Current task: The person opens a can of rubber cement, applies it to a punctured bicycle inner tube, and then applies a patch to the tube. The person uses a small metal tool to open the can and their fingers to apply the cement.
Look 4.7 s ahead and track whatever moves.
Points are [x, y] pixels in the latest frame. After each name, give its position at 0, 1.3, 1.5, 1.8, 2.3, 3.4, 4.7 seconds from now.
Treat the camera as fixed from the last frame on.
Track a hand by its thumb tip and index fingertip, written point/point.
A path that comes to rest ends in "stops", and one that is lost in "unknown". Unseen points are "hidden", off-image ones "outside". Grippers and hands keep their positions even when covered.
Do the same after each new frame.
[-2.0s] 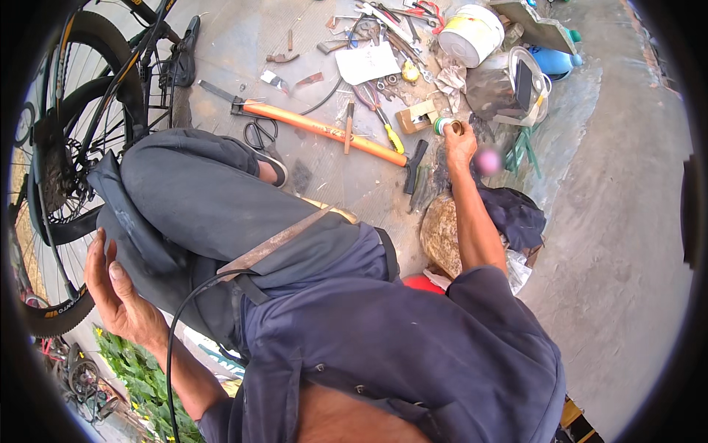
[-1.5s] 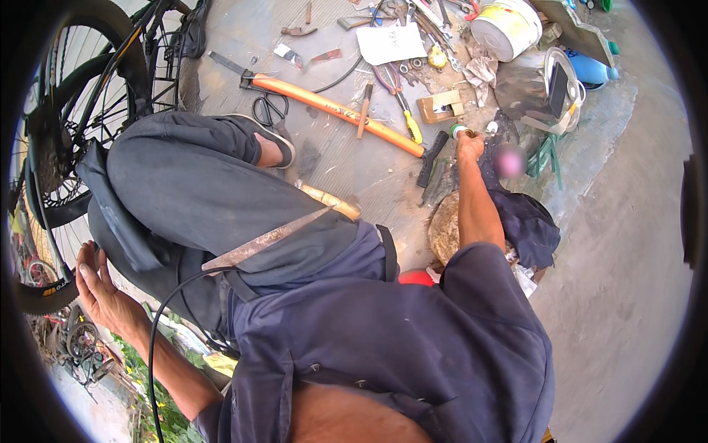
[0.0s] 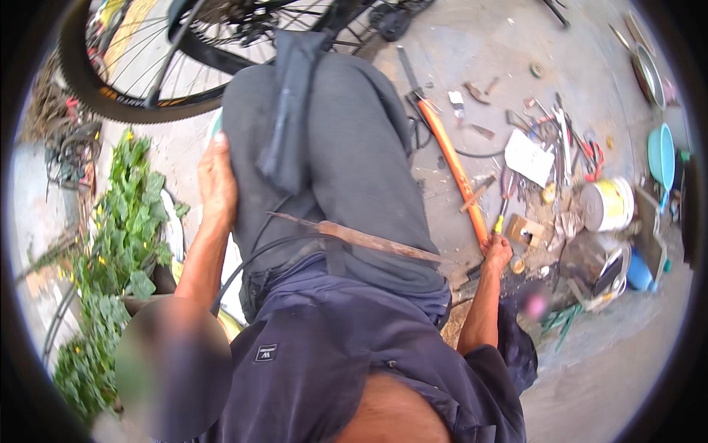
silver foil backing strip: [457, 104] [457, 104] [457, 104] [458, 110] [467, 109] [206, 228] [197, 255]
round tire patch: [457, 105] [457, 105] [457, 105] [457, 107] hidden hidden [210, 271]
left hand: [218, 136]/[232, 134] [220, 154]/[212, 137] [212, 159]/[204, 142] [206, 163]/[198, 146] [222, 151]/[215, 133] [287, 193]/[348, 180] [330, 260]/[347, 259]
right hand: [496, 232]/[493, 233] [464, 143]/[466, 143] [464, 134]/[472, 131] [462, 130]/[472, 131] [476, 130]/[478, 130] [418, 145]/[401, 133] [403, 198]/[394, 183]

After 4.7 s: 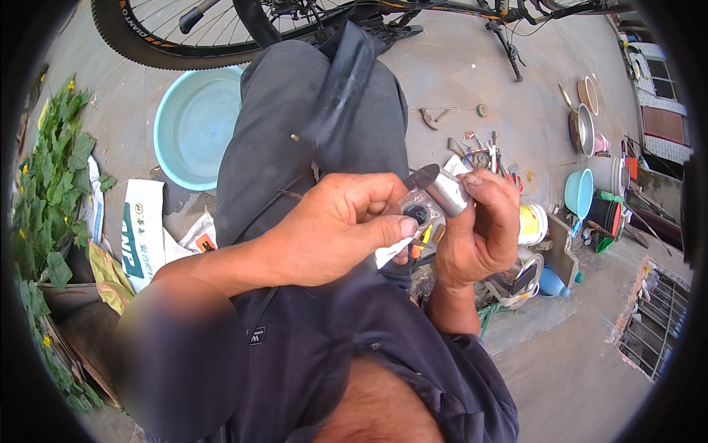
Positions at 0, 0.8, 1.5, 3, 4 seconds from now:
silver foil backing strip: [434, 194] [296, 221] [320, 200] [341, 180] [346, 201]
black bicycle inner tube: [343, 94] [343, 94] [377, 82] [380, 101] [379, 101]
left hand: [411, 226]/[411, 228] [300, 194]/[311, 182] [325, 179]/[332, 167] [326, 181]/[334, 166] [323, 170]/[325, 173]
right hand: [452, 188]/[471, 176] [402, 42]/[403, 55] [415, 39]/[434, 31] [407, 64]/[408, 65] [373, 217]/[388, 186]

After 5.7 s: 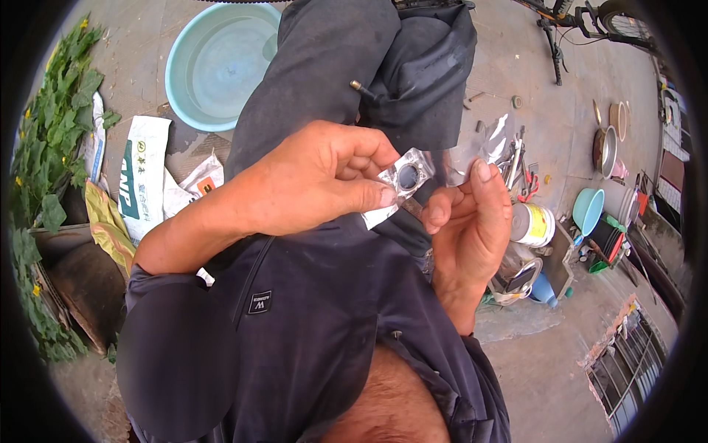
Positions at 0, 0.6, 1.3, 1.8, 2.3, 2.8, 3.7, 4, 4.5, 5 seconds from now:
silver foil backing strip: [442, 166] [420, 164] [347, 209] [279, 109] [252, 110] [286, 126] [301, 139] [290, 122] stops
round tire patch: [408, 176] [395, 174] [354, 168] [319, 163] [308, 158] stops
left hand: [391, 196]/[398, 179] [372, 184]/[378, 181] [336, 158]/[335, 114] [316, 115]/[317, 111] [294, 114]/[299, 114] [306, 135]/[303, 122] [305, 182]/[305, 152] [290, 168]/[299, 147] [282, 172]/[288, 159] [283, 172]/[294, 154]
right hand: [487, 164]/[468, 171] [436, 174]/[417, 176] [365, 164]/[362, 152] [341, 182]/[335, 157] [321, 180]/[314, 159] [320, 175]/[312, 154] [325, 173]/[320, 158] [316, 180]/[315, 160] [314, 182]/[313, 164] [318, 174]/[316, 161]

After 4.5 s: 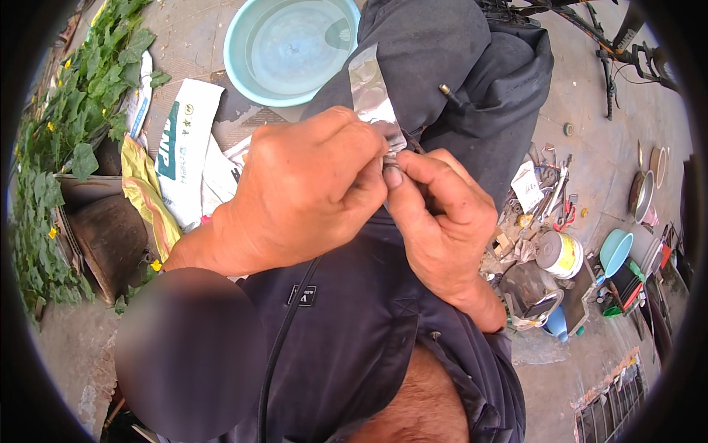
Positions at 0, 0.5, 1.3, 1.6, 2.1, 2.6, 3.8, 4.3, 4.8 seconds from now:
silver foil backing strip: [378, 111] [382, 111] [410, 176] [413, 166] [370, 133] [405, 281] hidden hidden hidden
round tire patch: [391, 159] [391, 155] [387, 144] [380, 127] [323, 63] [275, 9] [473, 119] [504, 133] [504, 139]
left hand: [358, 159]/[370, 146] [362, 159]/[379, 143] [370, 124]/[377, 126] [357, 100]/[371, 105] [283, 46]/[303, 46] [230, 5]/[257, 2] [468, 97]/[455, 97] [492, 108]/[492, 112] [498, 114]/[499, 115]
right hand: [390, 174]/[392, 156] [395, 168]/[396, 154] [414, 172]/[402, 149] [428, 161]/[411, 141] [395, 200]/[396, 180] [375, 235]/[379, 199] [495, 162]/[512, 136] [529, 158]/[524, 133] [531, 148]/[517, 124]

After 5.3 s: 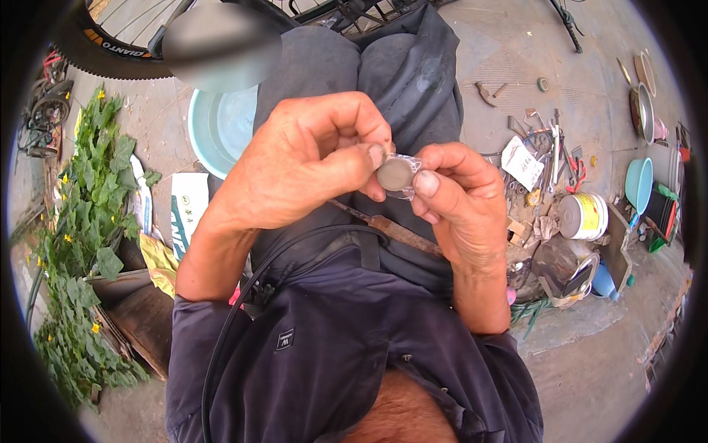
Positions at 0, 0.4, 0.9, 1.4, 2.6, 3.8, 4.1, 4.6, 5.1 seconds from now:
round tire patch: [395, 174] [448, 186] [487, 172] [504, 177] [502, 176] [528, 204] [523, 195] [518, 187] [520, 199]
black bicycle inner tube: [420, 83] [420, 83] [416, 85] [404, 86] [421, 83] [407, 69] [417, 58] [413, 61] [405, 74]
left hand: [381, 150]/[380, 152] [356, 117]/[357, 97] [398, 119]/[380, 98] [402, 133]/[402, 85] [404, 139]/[433, 93] [337, 44]/[418, 82] [301, 29]/[416, 96] [319, 58]/[416, 107] [350, 38]/[370, 87]
right hand: [425, 179]/[417, 158] [469, 176]/[461, 161] [502, 174]/[501, 163] [511, 174]/[511, 162] [511, 168]/[509, 165] [537, 194]/[528, 192] [532, 181]/[526, 186] [526, 173]/[524, 181] [530, 189]/[522, 190]

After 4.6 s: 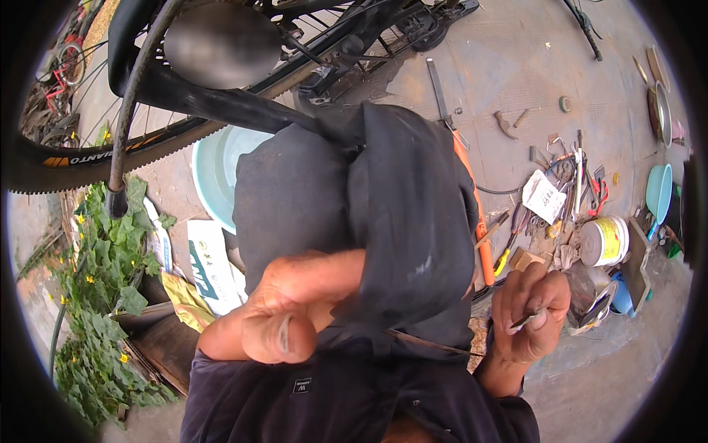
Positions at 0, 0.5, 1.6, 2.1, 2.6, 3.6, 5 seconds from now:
round tire patch: [524, 321] [522, 337] [518, 322] [517, 312] [519, 332] [521, 318] [523, 310]
black bicycle inner tube: [415, 244] [405, 251] [416, 244] [418, 227] [412, 261] [419, 236] [424, 237]
left hand: [280, 341]/[421, 256] [317, 270]/[366, 234] [368, 267]/[315, 330] [378, 277]/[375, 308] [368, 283]/[379, 295] [375, 353]/[399, 328] [365, 360]/[356, 343]
right hand: [535, 315]/[535, 306] [533, 335]/[529, 320] [526, 319]/[524, 307] [528, 306]/[524, 297] [531, 326]/[528, 315] [531, 308]/[528, 298] [531, 302]/[530, 293]

